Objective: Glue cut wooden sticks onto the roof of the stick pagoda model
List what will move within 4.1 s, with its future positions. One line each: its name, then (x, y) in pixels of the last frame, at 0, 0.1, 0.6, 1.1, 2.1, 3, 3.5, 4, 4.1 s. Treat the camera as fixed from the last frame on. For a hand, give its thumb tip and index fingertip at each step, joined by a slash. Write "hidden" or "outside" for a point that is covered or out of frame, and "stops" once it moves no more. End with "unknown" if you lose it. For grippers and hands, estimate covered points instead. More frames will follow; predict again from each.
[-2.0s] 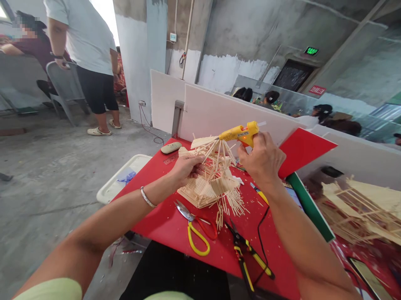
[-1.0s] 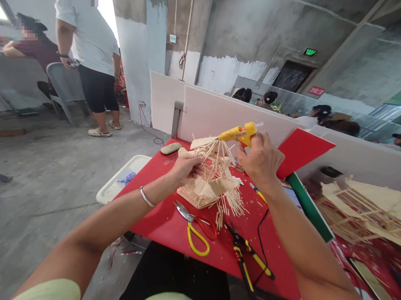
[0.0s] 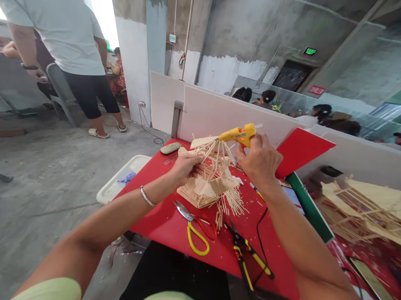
yellow hot glue gun: (241, 134) (241, 134) (241, 135) (241, 135) (240, 134) (276, 170) (290, 237) (267, 234) (267, 234)
left hand: (207, 157)/(202, 162) (207, 157)/(202, 162) (207, 156)/(202, 162) (205, 156)/(201, 162) (204, 157)/(201, 162) (192, 167)/(193, 171) (229, 230)/(226, 230) (199, 186)/(199, 183) (196, 169)/(198, 165)
right hand: (243, 146)/(249, 137) (244, 146)/(249, 137) (244, 146)/(250, 137) (243, 146)/(249, 138) (242, 144)/(248, 136) (260, 185)/(269, 181) (290, 256)/(289, 249) (269, 243)/(273, 243) (271, 245)/(276, 246)

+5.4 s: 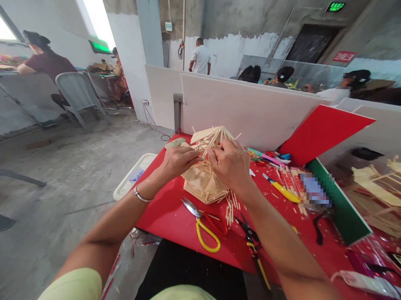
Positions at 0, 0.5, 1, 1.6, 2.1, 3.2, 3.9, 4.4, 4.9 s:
clear and red plastic stick wrapper: hidden hidden hidden hidden hidden hidden hidden (289, 162) (250, 205)
left hand: (201, 160)/(201, 158) (201, 160)/(201, 156) (201, 160)/(202, 156) (201, 159)/(202, 156) (200, 159)/(200, 157) (231, 220)/(234, 221) (260, 218)/(263, 218) (262, 213)/(265, 214) (240, 220)/(250, 211)
right hand: (210, 150)/(213, 156) (210, 145)/(216, 153) (210, 145)/(215, 153) (210, 145)/(215, 154) (210, 146)/(214, 155) (244, 186)/(242, 186) (281, 183)/(282, 182) (290, 172)/(290, 175) (279, 237)/(272, 231)

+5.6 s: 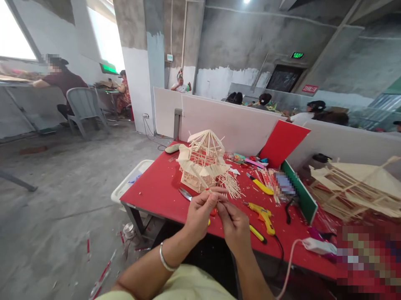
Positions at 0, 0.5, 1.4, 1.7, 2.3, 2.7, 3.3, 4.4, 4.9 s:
wooden stick: hidden (144, 169) (207, 171) (199, 159) (202, 148) stops
wooden stick: hidden hidden (211, 168) (220, 160) hidden hidden hidden hidden hidden
clear and red plastic stick wrapper: (219, 200) (205, 214) (179, 239) stops
left hand: (215, 194)/(224, 200) (125, 161)/(142, 163) (197, 186)/(199, 189) (196, 170)/(197, 175) (200, 157)/(199, 163) (200, 157)/(199, 162) (200, 151)/(198, 154) stops
right hand: (218, 207)/(213, 214) (205, 232)/(205, 236) (206, 173)/(205, 179) (221, 156)/(216, 157) (209, 149)/(205, 140) stops

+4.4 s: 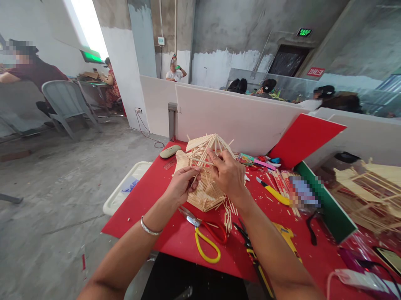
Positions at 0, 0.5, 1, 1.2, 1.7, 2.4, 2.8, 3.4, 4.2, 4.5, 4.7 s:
black and yellow pliers: (249, 247) (249, 247) (249, 247) (249, 247) (249, 247) (268, 268) (281, 289) (254, 281) (252, 283) (250, 283) outside
wooden stick: (206, 158) (206, 158) (206, 158) (206, 157) (229, 209) (246, 233) (257, 235) (249, 238) (250, 248) (247, 240) (249, 247)
left hand: (201, 168)/(202, 171) (202, 169)/(202, 170) (202, 170)/(201, 170) (200, 171)/(200, 173) (220, 223)/(218, 225) (241, 247)/(238, 248) (248, 254)/(244, 251) (235, 255)/(235, 262) (239, 264)/(238, 276) (235, 258)/(236, 262) (238, 259)/(238, 261)
right hand: (215, 164)/(208, 149) (215, 163)/(208, 148) (215, 163)/(209, 148) (214, 169)/(211, 154) (230, 212)/(232, 213) (276, 296)/(281, 258) outside/(262, 270) outside/(252, 258) outside/(249, 262) outside/(247, 263) outside/(243, 288)

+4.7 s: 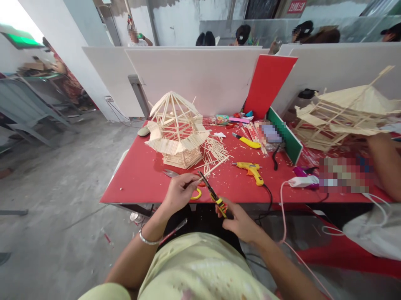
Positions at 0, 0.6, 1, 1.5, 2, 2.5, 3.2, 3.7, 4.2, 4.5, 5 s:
black and yellow pliers: (217, 201) (219, 206) (234, 192) (218, 186) (225, 183) stops
scissors with yellow and red handles: (194, 192) (194, 192) (194, 192) (194, 192) (194, 192) (173, 186) (167, 192) (173, 190) (175, 191) (177, 192) (179, 191)
wooden stick: (209, 172) (203, 170) (201, 170) (197, 175) (185, 174) (160, 176) (160, 180) (164, 180) stops
left hand: (200, 180)/(202, 183) (208, 180)/(215, 178) (198, 187)/(206, 175) (196, 181)/(199, 174) (187, 178)/(190, 179) (161, 177)/(164, 169) (164, 183)/(165, 175) (168, 183)/(168, 175) (170, 184)/(172, 177) stops
right hand: (226, 224)/(212, 202) (238, 238)/(212, 218) (234, 215)/(227, 202) (216, 200)/(215, 183) (209, 187)/(214, 174) (186, 186)/(186, 173) (182, 193)/(178, 174) (182, 193)/(180, 176) stops

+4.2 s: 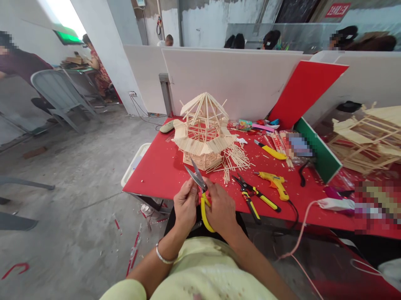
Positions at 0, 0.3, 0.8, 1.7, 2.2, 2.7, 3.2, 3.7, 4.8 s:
yellow hot glue gun: (274, 182) (274, 182) (274, 182) (274, 182) (274, 182) (274, 182) (274, 182) (274, 182) (247, 83)
wooden stick: (192, 182) (193, 183) (194, 183) (194, 184) (193, 181) (197, 177) (210, 136) (223, 135) (200, 112)
left hand: (197, 185)/(198, 179) (199, 187)/(199, 181) (199, 186)/(199, 182) (200, 188)/(199, 182) (197, 186)/(195, 176) (198, 181)/(200, 180) (206, 149)/(207, 154) (219, 145)/(219, 149) (198, 123)/(199, 130)
right hand: (206, 197)/(205, 179) (206, 198)/(205, 180) (207, 198)/(205, 179) (208, 200)/(206, 181) (206, 195)/(206, 183) (205, 176)/(201, 175) (214, 126)/(210, 130) (258, 158)/(256, 153) (235, 102)/(252, 95)

